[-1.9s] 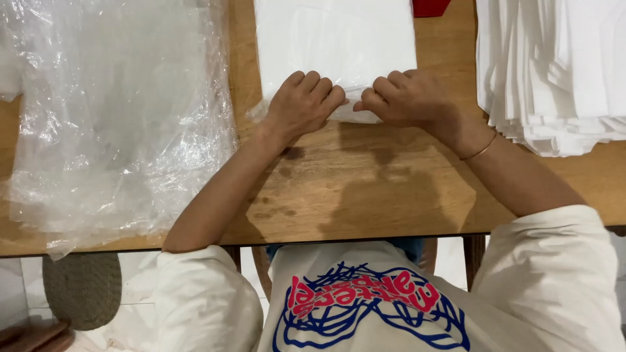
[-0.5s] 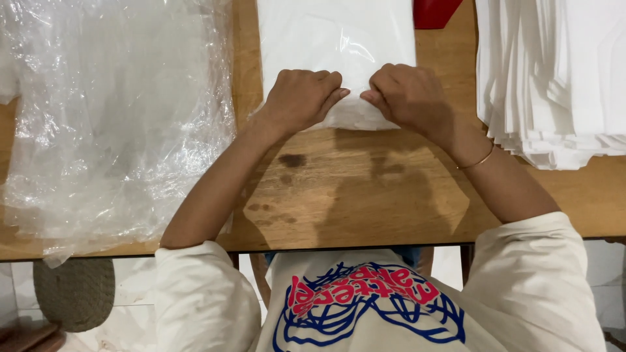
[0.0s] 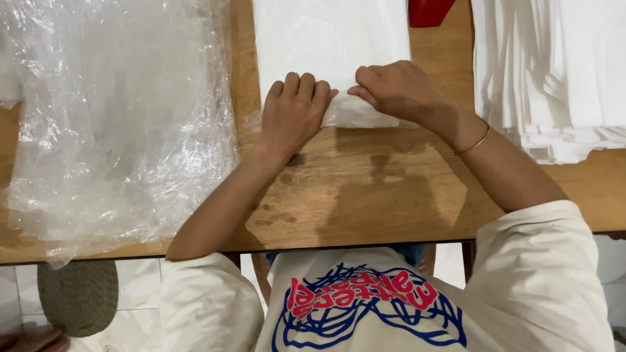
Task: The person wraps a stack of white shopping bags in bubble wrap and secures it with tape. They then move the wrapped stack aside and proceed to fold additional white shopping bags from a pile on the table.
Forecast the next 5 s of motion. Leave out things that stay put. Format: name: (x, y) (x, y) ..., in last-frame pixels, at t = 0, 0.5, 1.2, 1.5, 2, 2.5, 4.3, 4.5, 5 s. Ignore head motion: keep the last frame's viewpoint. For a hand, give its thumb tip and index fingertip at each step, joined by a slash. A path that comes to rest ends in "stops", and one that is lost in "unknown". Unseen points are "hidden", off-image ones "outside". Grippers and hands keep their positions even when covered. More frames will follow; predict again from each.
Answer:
left hand: (335, 88)/(313, 101) (349, 90)/(339, 70) (363, 88)/(343, 91) (362, 88)/(345, 94) (365, 89)/(348, 92) (368, 95)/(364, 82) (364, 86)/(360, 89) stops
right hand: (352, 91)/(374, 85) (353, 82)/(372, 80) (426, 96)/(425, 101) (422, 74)/(422, 82) (380, 80)/(385, 86) (373, 89)/(384, 90) outside outside (454, 17)/(445, 23)

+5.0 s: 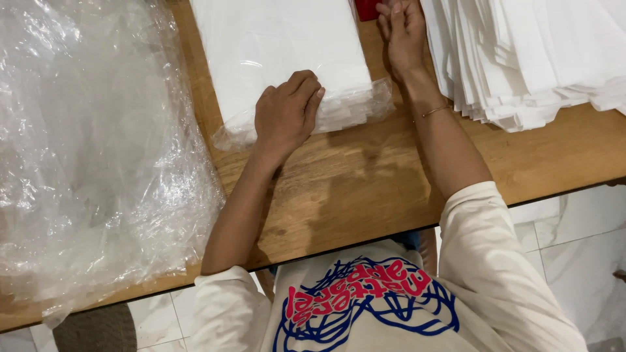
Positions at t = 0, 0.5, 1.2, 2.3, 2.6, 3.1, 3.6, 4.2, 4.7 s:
plastic-wrapped stack of white bags: (279, 47) (280, 54) (279, 61) (282, 62) (281, 63) (279, 64) (282, 62) stops
left hand: (319, 89)/(317, 93) (318, 89)/(318, 93) (318, 88)/(315, 91) (323, 89)/(319, 90) (317, 90)/(318, 88) (320, 89)/(319, 88) (326, 87)/(319, 88) (324, 86)/(317, 87) (328, 92)/(326, 78)
right hand: (398, 4)/(390, 11) (387, 14)/(380, 26) (338, 109)/(339, 81) (349, 101)/(345, 84) (347, 84)/(353, 88) (334, 66)/(344, 69) (340, 91)/(332, 50) (333, 72)/(341, 48) (339, 70)/(334, 64)

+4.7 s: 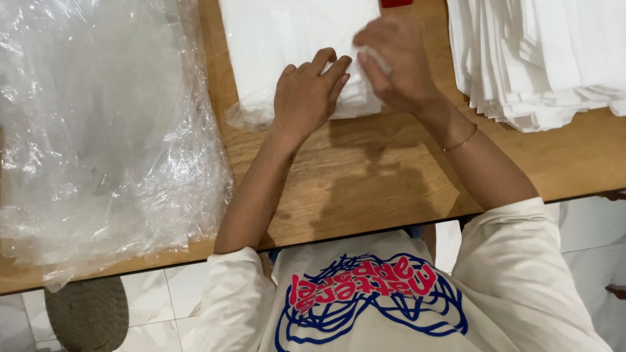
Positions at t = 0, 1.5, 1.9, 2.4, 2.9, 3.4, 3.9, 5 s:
plastic-wrapped stack of white bags: (303, 39) (299, 17) (298, 13) (301, 15) (302, 16) (302, 28) (303, 43) (295, 46)
piece of clear tape: hidden hidden outside outside (403, 8) (414, 7) (352, 35) hidden
left hand: (346, 76)/(344, 61) (338, 71)/(339, 64) (334, 68)/(337, 62) (335, 69)/(338, 62) (336, 70)/(339, 63) (334, 68)/(338, 63) (279, 105)/(256, 101) (263, 82)/(254, 97)
right hand: (360, 53)/(355, 46) outside outside outside (407, 4)/(398, 9) (367, 84)/(406, 12) (342, 85)/(356, 35) (283, 106)/(303, 95)

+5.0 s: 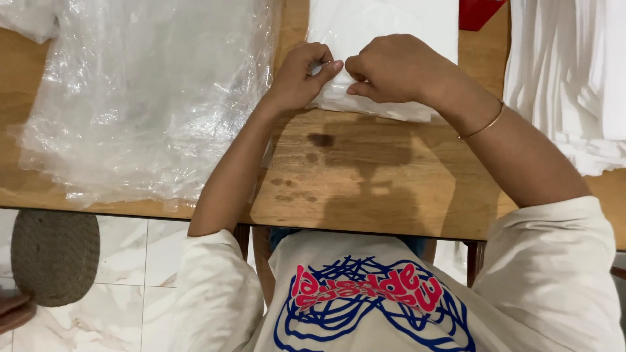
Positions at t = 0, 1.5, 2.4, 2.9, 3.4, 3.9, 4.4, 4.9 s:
plastic-wrapped stack of white bags: (383, 37) (381, 40) (382, 39) (384, 36) (386, 18) (385, 10) (383, 22) (386, 14)
left hand: (341, 63)/(326, 76) (341, 66)/(326, 75) (351, 76)/(344, 50) (372, 92)/(361, 46) outside (403, 2)/outside outside outside
right hand: (351, 91)/(373, 85) (346, 76)/(347, 42) (354, 49)/(356, 35) (383, 67)/(395, 35) outside outside outside outside

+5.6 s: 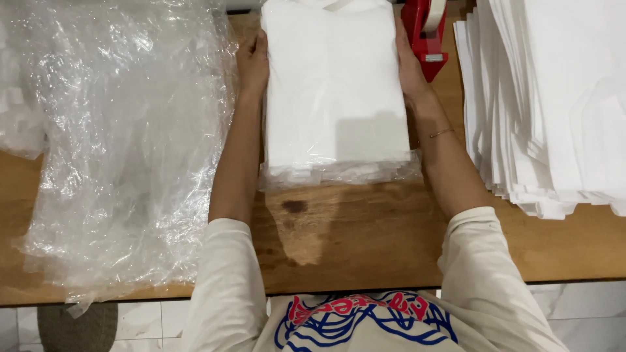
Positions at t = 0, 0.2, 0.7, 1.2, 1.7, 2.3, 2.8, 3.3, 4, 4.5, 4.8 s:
plastic-wrapped stack of white bags: (335, 88) (336, 85) (338, 84) (335, 91) (344, 145) (285, 266) outside outside outside (49, 33) (49, 33)
left hand: (259, 33)/(266, 29) (259, 33)/(255, 22) (259, 30)/(249, 21) (316, 54)/(305, 19) (282, 106)/(258, 96) (294, 173)/(256, 115) (98, 106)/(42, 65) (78, 39)/(32, 37) (112, 46)/(93, 55) (159, 55)/(129, 44) (167, 63)/(132, 50)
right hand: (404, 30)/(394, 14) (401, 23)/(402, 12) (386, 21)/(396, 5) (355, 65)/(359, 33) (411, 117)/(395, 97) (415, 167)/(419, 120) unknown

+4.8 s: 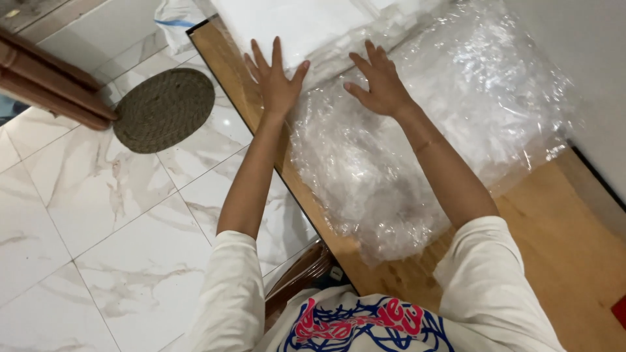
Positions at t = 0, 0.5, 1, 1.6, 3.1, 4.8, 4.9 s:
red tape dispenser: (620, 311) (620, 311) (620, 311) outside outside stops
white shopping bag with handles: hidden hidden hidden hidden outside outside (598, 215)
left hand: (307, 63)/(275, 38) (433, 222)/(458, 188) (513, 237)/(520, 188) (583, 181)/(596, 135) outside unknown
right hand: (346, 85)/(351, 54) (477, 216)/(490, 186) (552, 234)/(592, 209) (605, 184)/outside outside (617, 322)/(615, 304) (582, 319)/(574, 301)

